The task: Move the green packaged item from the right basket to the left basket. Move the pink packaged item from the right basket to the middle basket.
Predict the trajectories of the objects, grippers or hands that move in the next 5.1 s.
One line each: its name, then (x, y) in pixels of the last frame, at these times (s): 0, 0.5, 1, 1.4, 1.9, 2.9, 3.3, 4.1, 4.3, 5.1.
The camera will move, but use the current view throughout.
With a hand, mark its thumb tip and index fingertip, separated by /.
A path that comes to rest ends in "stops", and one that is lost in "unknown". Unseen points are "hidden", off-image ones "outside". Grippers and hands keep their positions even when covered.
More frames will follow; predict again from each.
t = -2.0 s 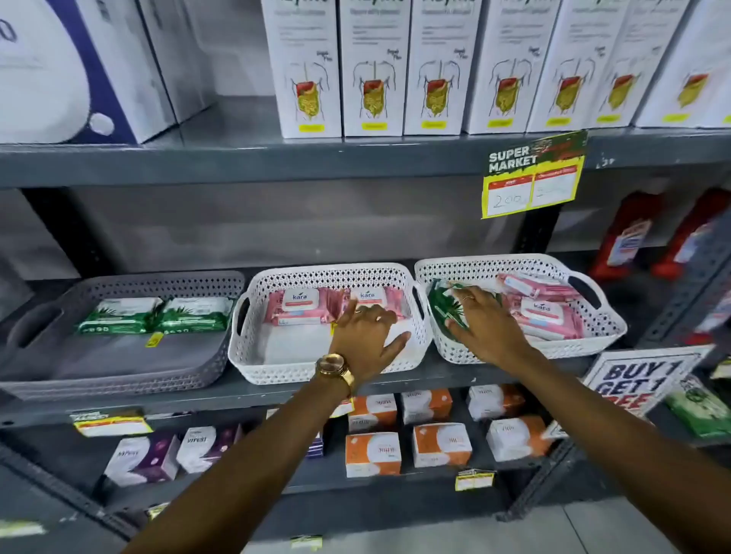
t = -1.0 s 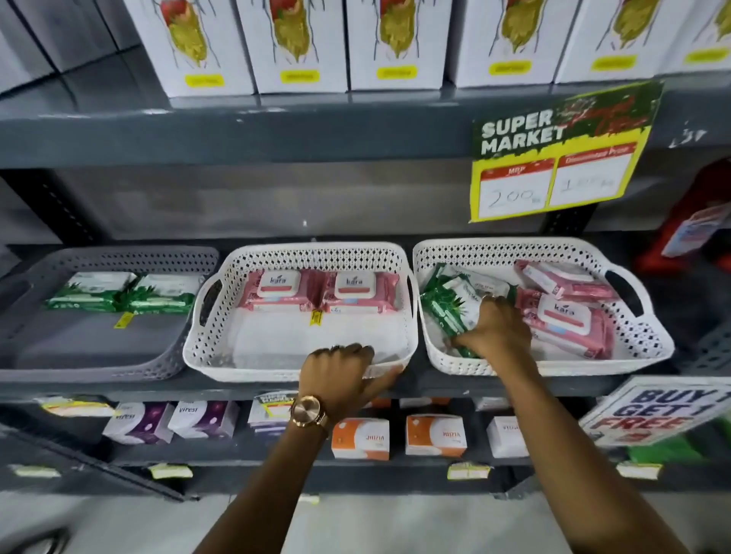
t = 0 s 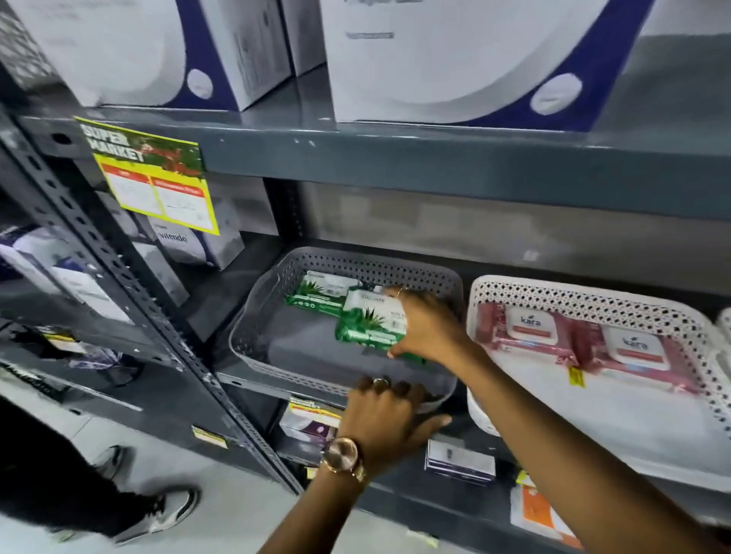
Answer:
green wipes pack: (378, 321) (396, 349) stops
green wipes pack: outside outside outside outside outside (305, 325) (301, 332) stops
left hand: (451, 416)/(420, 394) (488, 399)/(456, 369) outside/(666, 436) outside/(656, 479) (638, 448)/(605, 446) (321, 383)/(305, 383) (364, 398)/(350, 388) outside/(694, 444) outside/(692, 463) (714, 480)/(655, 460)
right hand: (387, 358)/(384, 287) (438, 321)/(451, 278) outside outside outside (284, 345)/(311, 296) (287, 341)/(329, 317) outside outside outside

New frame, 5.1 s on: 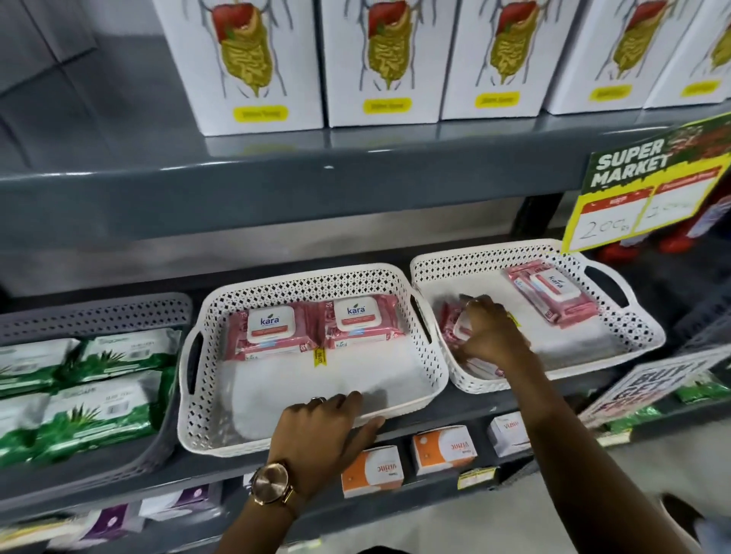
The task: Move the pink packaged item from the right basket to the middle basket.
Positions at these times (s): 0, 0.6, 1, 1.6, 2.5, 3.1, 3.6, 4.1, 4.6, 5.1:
pink Kara wipes pack: (476, 337) (300, 301) (260, 360) (273, 363) (273, 363) (275, 365) (274, 385) (272, 390) stops
pink Kara wipes pack: (552, 291) (552, 291) (552, 291) (567, 296) (443, 275) (362, 344) (362, 367) (364, 368) (370, 371) (370, 371)
left hand: (379, 417)/(352, 416) (304, 439)/(264, 440) (302, 438)/(271, 433) (437, 420)/(408, 401) (442, 408)/(420, 387) (282, 389)/(277, 325) (282, 409)/(281, 339) (276, 409)/(271, 341) (292, 357)/(281, 311) (302, 336)/(287, 305)
right hand: (452, 353)/(464, 306) (297, 348)/(309, 277) (256, 397)/(262, 325) (484, 295)/(514, 269) (435, 313)/(454, 253) (373, 367)/(347, 314) (341, 395)/(342, 332) (354, 393)/(345, 341) (331, 326)/(344, 278) (329, 327)/(334, 292)

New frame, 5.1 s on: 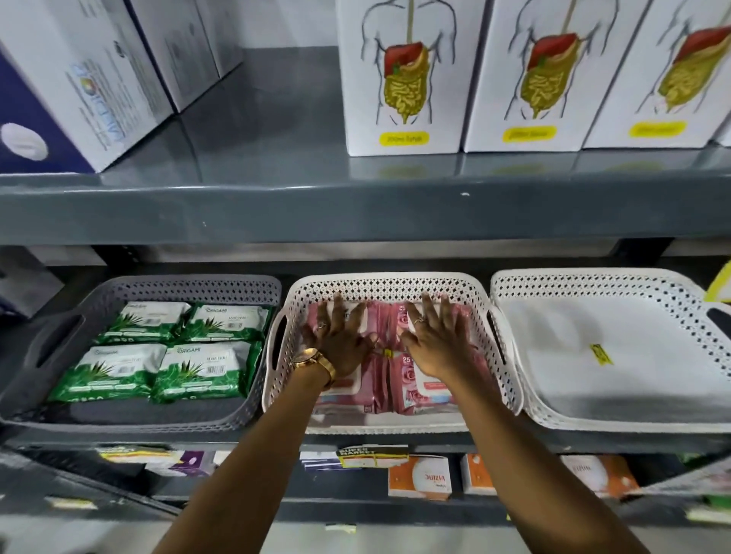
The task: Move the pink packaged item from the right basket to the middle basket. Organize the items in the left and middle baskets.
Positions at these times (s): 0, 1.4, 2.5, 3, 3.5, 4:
green wipes pack: (206, 370) (187, 372) (197, 385) stops
green wipes pack: (110, 371) (122, 369) (117, 386) stops
left hand: (374, 334)/(362, 301) (142, 388)/(143, 342) (142, 386)/(148, 337) (158, 346)/(160, 309) (158, 345)/(159, 309) (151, 345)/(147, 307)
right hand: (400, 329)/(409, 296) (146, 385)/(176, 339) (153, 365)/(196, 323) (166, 343)/(203, 311) (167, 342)/(204, 309) (156, 333)/(200, 309)

